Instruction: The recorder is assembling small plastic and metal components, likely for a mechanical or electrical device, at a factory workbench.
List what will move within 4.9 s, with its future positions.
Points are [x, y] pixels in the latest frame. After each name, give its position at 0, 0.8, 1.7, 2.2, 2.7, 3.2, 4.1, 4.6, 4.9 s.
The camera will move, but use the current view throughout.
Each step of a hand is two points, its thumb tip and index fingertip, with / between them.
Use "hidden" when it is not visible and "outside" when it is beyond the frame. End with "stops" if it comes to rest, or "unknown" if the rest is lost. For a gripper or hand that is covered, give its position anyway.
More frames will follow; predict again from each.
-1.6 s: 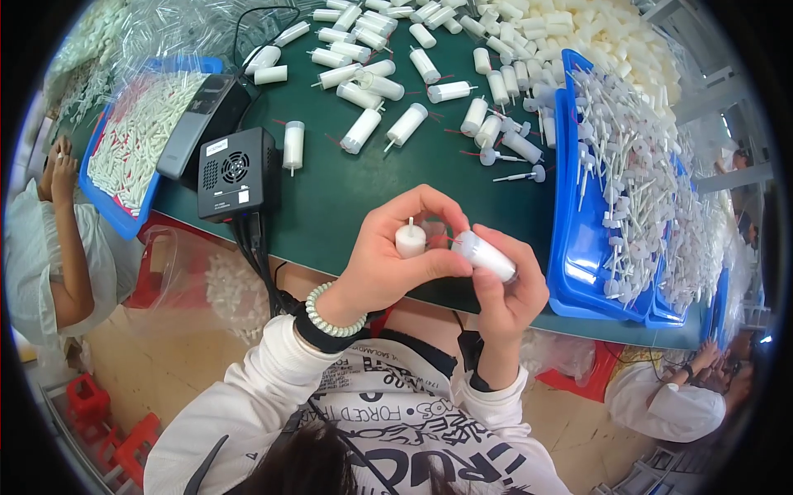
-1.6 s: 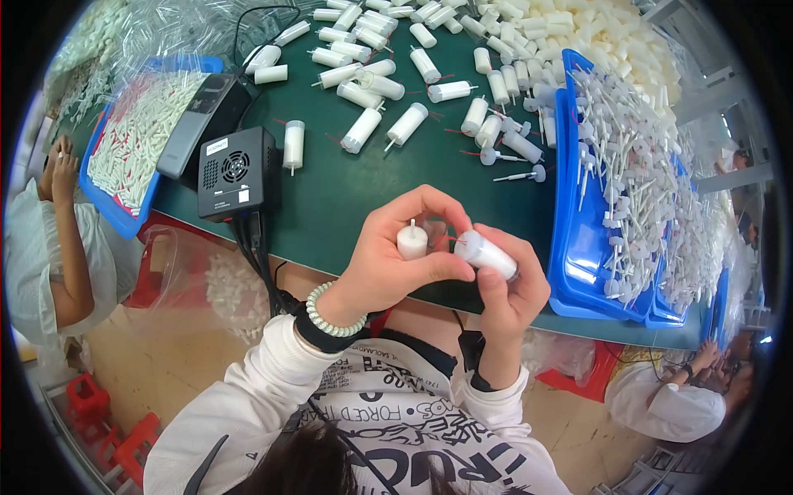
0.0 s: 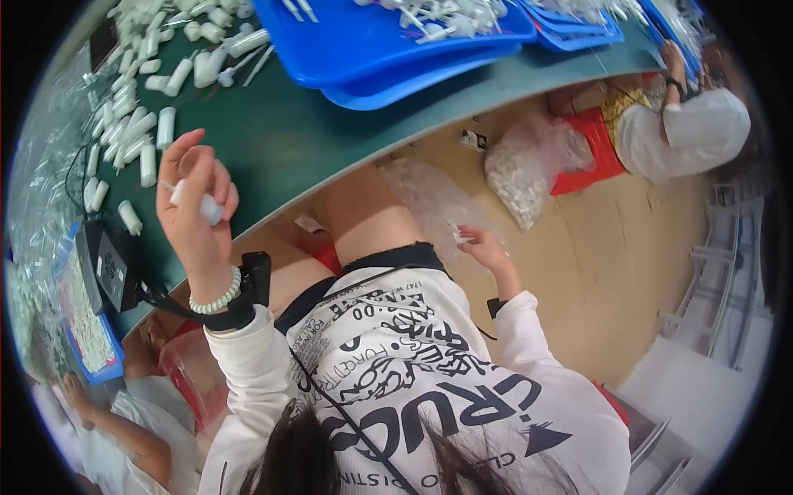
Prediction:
white cylinder with cap and pin: [203, 207] [201, 191] [260, 118] [258, 119] [256, 116] [261, 127] [275, 131] [261, 130] [261, 136]
clear plastic tube: [195, 166] [190, 162] [221, 150] [220, 160] [230, 166] [231, 165] [243, 164] [234, 166] [242, 170]
left hand: [204, 162]/[200, 129] [178, 170]/[198, 127] [234, 159]/[212, 122] [235, 165]/[217, 131] [244, 173]/[230, 136] [242, 172]/[228, 138] [251, 174]/[240, 143] [245, 171]/[233, 143] [249, 176]/[238, 153]
right hand: [462, 245]/[463, 233] [206, 202]/[194, 174] [270, 129]/[261, 96] [272, 133]/[269, 78] [270, 123]/[262, 74] [277, 138]/[266, 94] [280, 143]/[260, 121] [256, 156]/[247, 90] [262, 142]/[275, 66]

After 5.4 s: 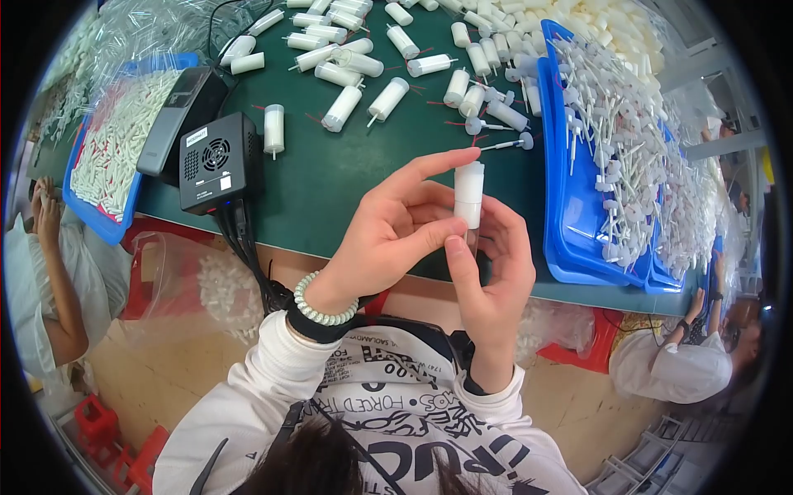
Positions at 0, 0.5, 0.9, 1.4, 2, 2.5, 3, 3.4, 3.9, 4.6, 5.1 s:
white cylinder with cap and pin: [468, 194] [464, 208] [486, 235] [474, 279] [476, 337] [465, 344] [456, 371] [444, 352] [412, 310] stops
clear plastic tube: [466, 226] [477, 220] [495, 241] [482, 285] [484, 339] [473, 346] [462, 373] [449, 355] [414, 316] [419, 310] [416, 310]
left hand: [464, 229]/[463, 148] [436, 193]/[440, 174] [451, 228]/[455, 204] [434, 272]/[456, 247] [434, 348]/[448, 319] [424, 359]/[438, 331] [406, 383]/[423, 362] [401, 359]/[418, 335] [418, 323]/[421, 304] [416, 307]/[427, 304] [414, 307]/[419, 302]
right hand: [450, 241]/[482, 197] [481, 250]/[504, 221] [486, 257]/[509, 224] [467, 297]/[483, 259] [468, 349]/[485, 310] [454, 358]/[475, 318] [446, 381]/[467, 356] [436, 360]/[449, 333] [435, 315]/[406, 311] [425, 316]/[395, 308] [427, 311]/[392, 301]

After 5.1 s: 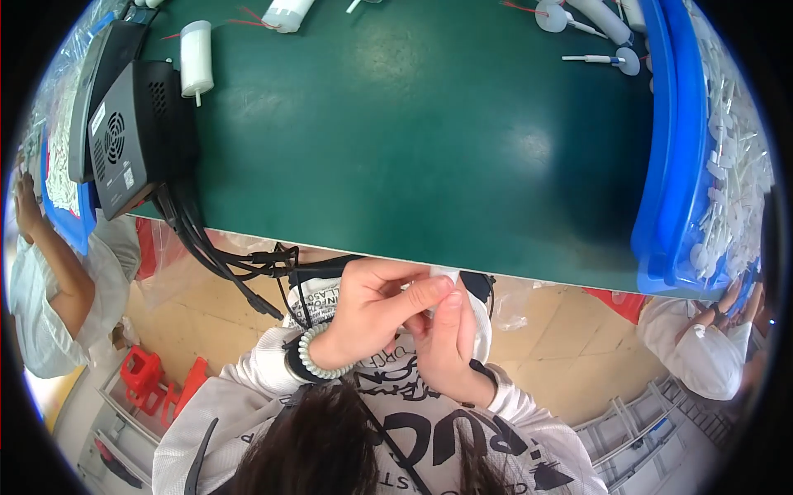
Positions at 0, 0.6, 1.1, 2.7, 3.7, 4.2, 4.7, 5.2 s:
white cylinder with cap and pin: [444, 278] [441, 276] [449, 265] [512, 320] hidden hidden hidden hidden
clear plastic tube: [444, 282] [440, 281] [449, 270] [512, 320] hidden hidden hidden hidden
white cylinder assembly with red wires: outside outside outside outside outside outside outside [464, 72]
left hand: [441, 283]/[448, 266] [447, 283]/[449, 272] [442, 263]/[459, 260] [457, 323]/[461, 281] [448, 301]/[451, 263] [436, 290]/[446, 256] [429, 319]/[438, 288] [397, 316]/[409, 266]
right hand: [457, 291]/[413, 263] [457, 288]/[400, 273] [448, 276]/[427, 265] [507, 320]/[509, 309] [494, 214]/[496, 211] [509, 276]/[508, 269] [332, 17]/outside [471, 116]/[521, 54]

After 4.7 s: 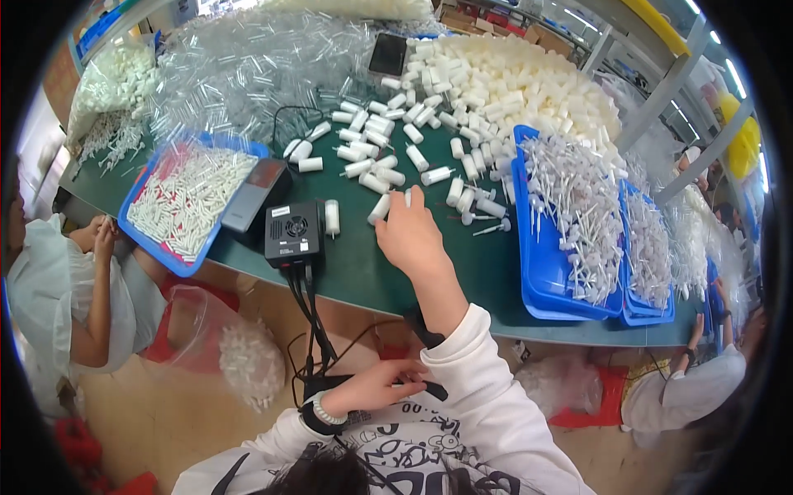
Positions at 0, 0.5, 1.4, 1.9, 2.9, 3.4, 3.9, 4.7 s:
white cylinder assembly with red wires: [409, 198] [434, 246] [444, 341] [442, 356] [436, 351] [437, 348] [443, 364] [476, 391]
left hand: [423, 389]/[427, 376] [409, 353]/[414, 331] [420, 347]/[427, 324] [430, 351]/[437, 336] [436, 344]/[434, 344] [438, 338]/[436, 340] [438, 360]/[442, 346] [470, 387]/[473, 374]
right hand: [383, 222]/[400, 195] [436, 259]/[451, 236] [453, 359]/[463, 332] [449, 353]/[427, 361] [447, 346]/[417, 352] [449, 341]/[419, 350] [455, 363]/[422, 362] [479, 409]/[479, 385]

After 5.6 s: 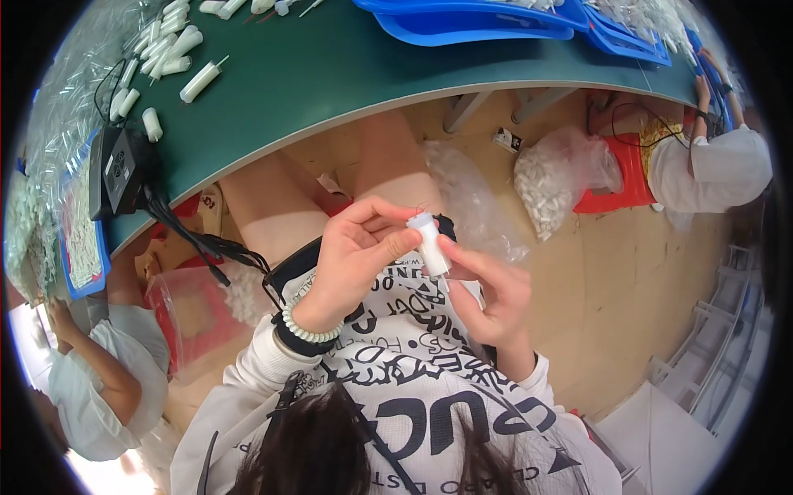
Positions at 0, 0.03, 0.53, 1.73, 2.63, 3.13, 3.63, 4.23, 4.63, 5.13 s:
white cylinder assembly with red wires: [429, 244] [430, 244] [455, 259] hidden hidden hidden hidden hidden hidden hidden
white cylinder assembly with red wires: [200, 82] [200, 82] [200, 82] [200, 82] [249, 163] [274, 154] [304, 154] [402, 182] [439, 212] [519, 258]
left hand: [412, 234]/[413, 219] [413, 234]/[413, 218] [445, 253]/[448, 237] [364, 208]/[369, 194] [220, 175]/[235, 143] [246, 182]/[242, 137] [284, 167]/[270, 130] [392, 177]/[393, 152] [427, 203]/[420, 179] [479, 243]/[477, 217]
right hand: [449, 280]/[448, 244] [449, 282]/[449, 244] [460, 286]/[467, 257] [223, 96]/[205, 76] [256, 157]/[242, 162] [287, 160]/[271, 122] [325, 125]/[279, 165] [437, 190]/[417, 160] [462, 241]/[450, 213] [524, 251]/[520, 239]

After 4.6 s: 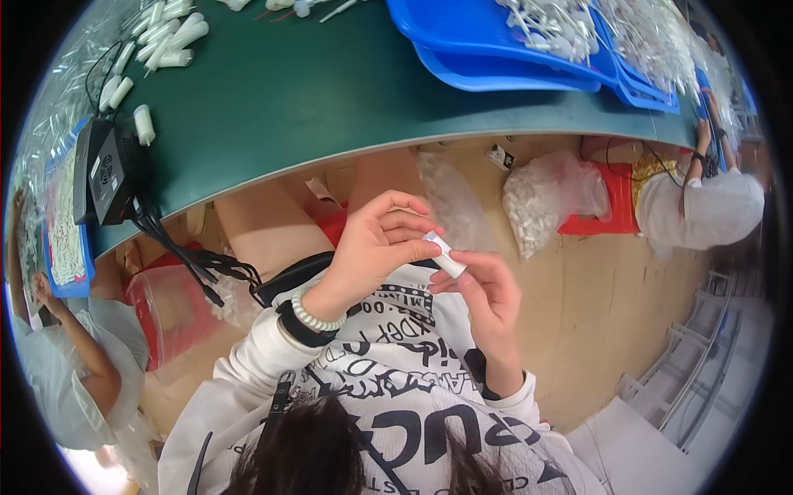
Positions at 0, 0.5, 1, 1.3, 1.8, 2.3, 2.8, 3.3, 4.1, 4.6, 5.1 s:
white cylinder assembly with red wires: [445, 255] [508, 288] hidden hidden hidden hidden hidden hidden hidden hidden hidden
white cylinder assembly with red wires: outside outside outside outside outside [290, 40] [315, 193] [357, 224] [474, 269] hidden hidden
left hand: [433, 243]/[427, 216] [471, 271]/[471, 244] [458, 254]/[448, 244] [466, 252]/[461, 238] [466, 232]/[471, 219] [340, 194]/[362, 175] [316, 217]/[283, 149] [364, 248]/[335, 150] [450, 265]/[452, 256] [469, 261]/[466, 241] [453, 236]/[451, 237]
right hand: [462, 281]/[453, 253] [513, 280]/[509, 268] [449, 238]/[444, 221] [462, 236]/[467, 229] [284, 29]/[299, 15] [319, 54]/[338, 26] [392, 193]/[377, 158] [408, 260]/[399, 209] [480, 285]/[475, 264] [463, 229]/[464, 232] [480, 247]/[490, 255]

